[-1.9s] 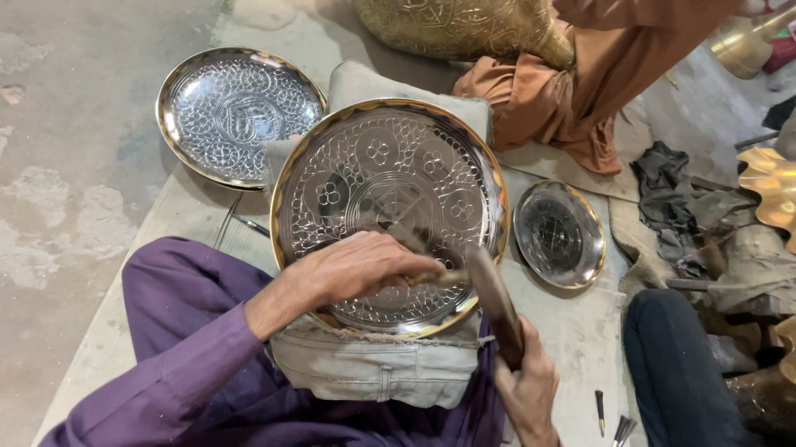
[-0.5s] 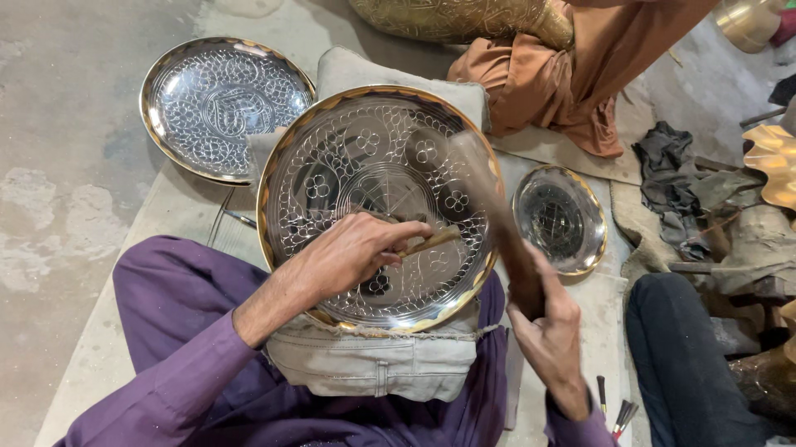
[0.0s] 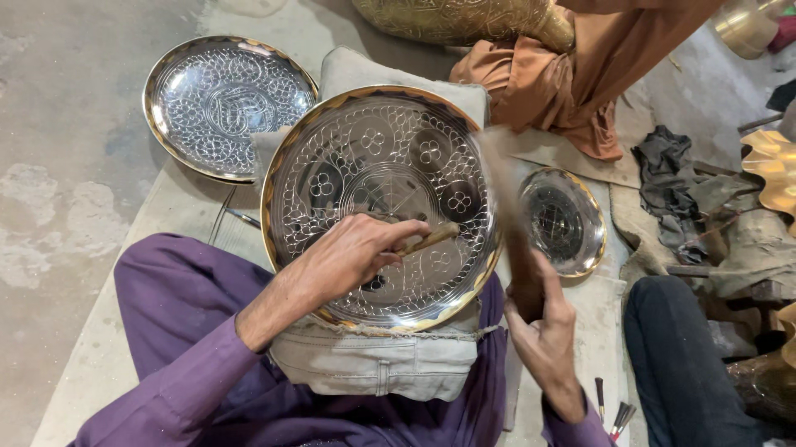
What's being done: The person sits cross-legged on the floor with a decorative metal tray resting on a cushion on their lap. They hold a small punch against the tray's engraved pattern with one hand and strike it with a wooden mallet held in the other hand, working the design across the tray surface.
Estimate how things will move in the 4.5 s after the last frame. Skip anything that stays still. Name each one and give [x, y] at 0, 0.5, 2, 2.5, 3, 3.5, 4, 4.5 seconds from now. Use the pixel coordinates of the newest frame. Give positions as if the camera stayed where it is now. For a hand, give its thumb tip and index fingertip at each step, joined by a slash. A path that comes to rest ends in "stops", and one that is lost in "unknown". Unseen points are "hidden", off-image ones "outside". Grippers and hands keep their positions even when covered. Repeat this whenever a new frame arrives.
wooden mallet stick: [512, 228] [544, 196] [440, 199] [450, 193] [479, 260] [492, 302] [508, 265] [533, 259]
small engraving punch: [428, 241] [415, 232] [366, 232] [396, 235] [422, 256] [433, 270] [425, 246] [426, 251]
left hand: [401, 265]/[427, 224] [397, 262]/[416, 212] [381, 258]/[362, 225] [390, 266]/[389, 219] [392, 276]/[426, 236] [397, 270]/[430, 258] [395, 267]/[425, 230] [397, 270]/[428, 232]
right hand: [513, 300]/[533, 246] [521, 275]/[547, 229] [482, 214]/[437, 157] [505, 247]/[480, 181] [515, 320]/[525, 272] [499, 358]/[516, 322] [502, 331]/[527, 289] [511, 323]/[544, 273]

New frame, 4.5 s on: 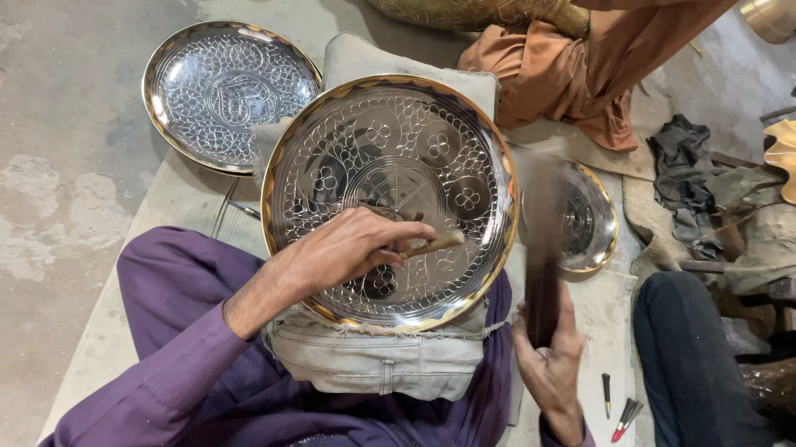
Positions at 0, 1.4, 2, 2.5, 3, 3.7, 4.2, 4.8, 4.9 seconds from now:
wooden mallet stick: [542, 255] [474, 209] [426, 185] [420, 203] [429, 206] [490, 212] [490, 293] [535, 255] [534, 242]
small engraving punch: [433, 246] [409, 230] [364, 232] [354, 240] [360, 236] [413, 242] [429, 272] [396, 230] [401, 231]
left hand: [402, 265]/[435, 227] [394, 264]/[412, 210] [377, 258]/[360, 215] [375, 259]/[347, 229] [379, 262]/[357, 225] [393, 276]/[406, 230] [394, 283]/[429, 258] [383, 262]/[397, 216] [386, 263]/[404, 217]
right hand: [518, 320]/[553, 269] [531, 268]/[522, 207] [505, 225]/[468, 156] [482, 215]/[434, 167] [493, 222]/[458, 169] [521, 290]/[520, 247] [503, 349]/[518, 316] [524, 322]/[552, 281] [526, 310]/[555, 266]

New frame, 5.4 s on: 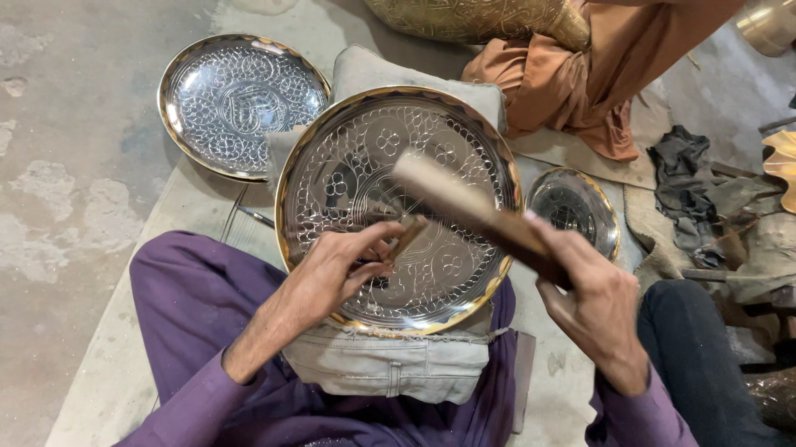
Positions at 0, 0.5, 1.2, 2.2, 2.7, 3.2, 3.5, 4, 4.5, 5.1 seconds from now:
wooden mallet stick: [491, 223] [499, 164] [434, 171] [413, 208] [406, 178] [420, 177] [461, 194] [512, 245] [496, 326] [523, 277]
small engraving punch: [404, 240] [396, 237] [377, 237] [362, 249] [356, 253] [369, 250] [388, 245] [422, 260] [432, 294] [383, 238]
left hand: [390, 271]/[403, 224] [388, 268]/[395, 223] [381, 265]/[373, 221] [379, 269]/[348, 233] [377, 272]/[353, 254] [384, 273]/[360, 234] [389, 275]/[384, 234] [393, 290]/[415, 245] [398, 297]/[434, 281] [378, 271]/[380, 223]
right hand: [539, 275]/[530, 212] [527, 237]/[534, 169] [510, 227]/[478, 147] [476, 229]/[433, 167] [488, 226]/[451, 161] [499, 225]/[466, 163] [525, 254]/[493, 191] [526, 316]/[533, 258] [507, 367]/[524, 332] [522, 334]/[543, 288]

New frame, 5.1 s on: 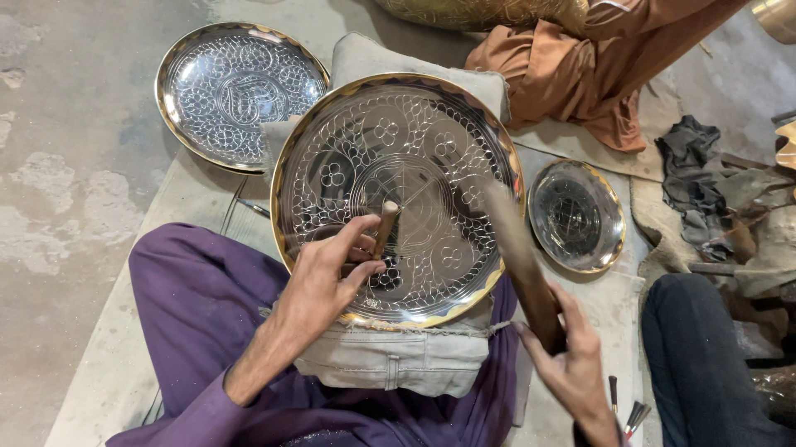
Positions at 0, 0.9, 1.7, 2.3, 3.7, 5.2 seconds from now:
wooden mallet stick: [526, 271] [452, 170] [505, 211] [531, 305] [455, 194] [518, 312]
small engraving punch: [383, 231] [376, 236] [398, 239] [436, 289] [366, 243] [428, 276]
left hand: [378, 264]/[379, 216] [379, 268]/[368, 226] [388, 268]/[397, 230] [401, 300]/[438, 276] [380, 271]/[361, 231] [392, 296]/[425, 258]
right hand: [524, 328]/[546, 282] [499, 229]/[476, 163] [530, 282]/[542, 228] [504, 342]/[519, 330] [517, 259]/[517, 194] [516, 348]/[528, 305]

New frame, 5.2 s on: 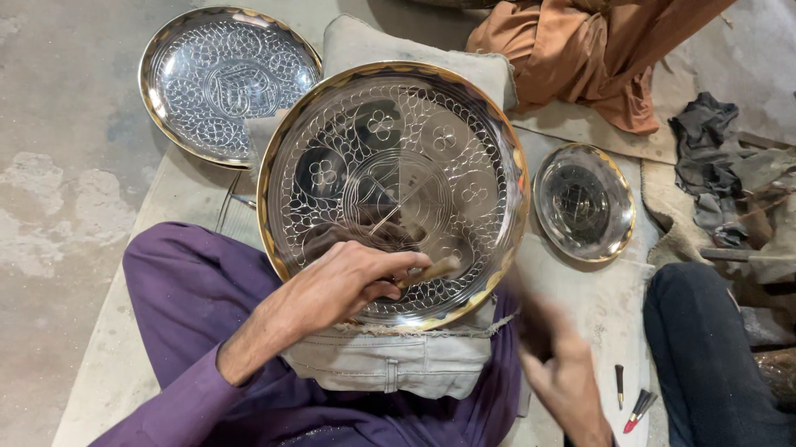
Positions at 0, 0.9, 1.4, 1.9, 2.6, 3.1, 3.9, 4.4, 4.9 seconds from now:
wooden mallet stick: [522, 304] [525, 251] [446, 214] [465, 209] [528, 198] [598, 266] [503, 318] [523, 305] [493, 271]
small engraving punch: [429, 272] [363, 237] [365, 246] [358, 245] [339, 235] [425, 255] [438, 296] [432, 277] [399, 244]
left hand: [392, 293]/[426, 253] [372, 268]/[356, 222] [365, 270]/[357, 227] [369, 268]/[349, 229] [357, 256]/[339, 218] [403, 289]/[431, 242] [399, 292]/[439, 283] [381, 292]/[430, 263] [384, 280]/[392, 235]
right hand: [520, 341]/[533, 298] [522, 318]/[541, 273] [511, 237]/[482, 177] [496, 225]/[451, 169] [529, 272]/[544, 211] [499, 332]/[508, 324] [511, 345]/[525, 328] [515, 342]/[531, 320] [538, 330]/[537, 284]

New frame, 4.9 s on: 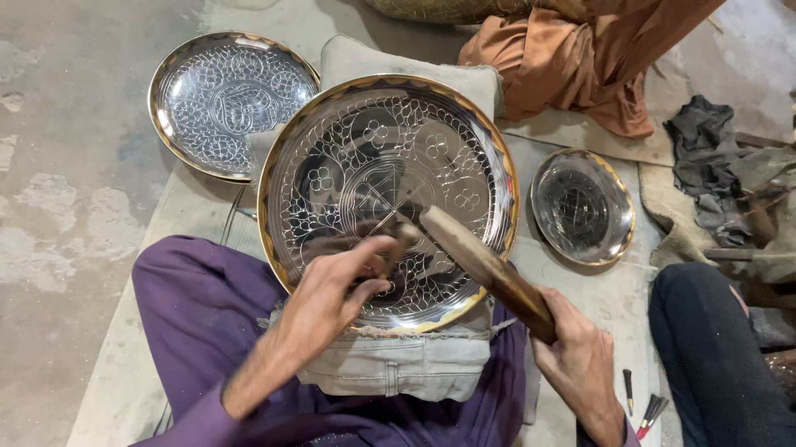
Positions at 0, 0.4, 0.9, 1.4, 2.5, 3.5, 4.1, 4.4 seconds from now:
wooden mallet stick: [493, 276] [462, 217] [433, 203] [473, 177] [496, 262] [526, 358] [579, 338] [513, 327]
small engraving punch: [398, 251] [365, 252] [365, 257] [388, 253] [422, 270] [436, 286] [443, 300] [441, 301]
left hand: [384, 286]/[391, 242] [381, 280]/[360, 241] [383, 284]/[361, 249] [391, 290]/[382, 241] [395, 302]/[421, 251] [397, 290]/[432, 276] [410, 312]/[446, 287] [394, 301]/[443, 282]
right hand: [540, 334]/[537, 288] [528, 268]/[513, 206] [496, 226]/[463, 179] [521, 251]/[510, 181] [552, 314]/[545, 265] [519, 380]/[540, 357] [530, 355]/[554, 333] [529, 356]/[540, 334]

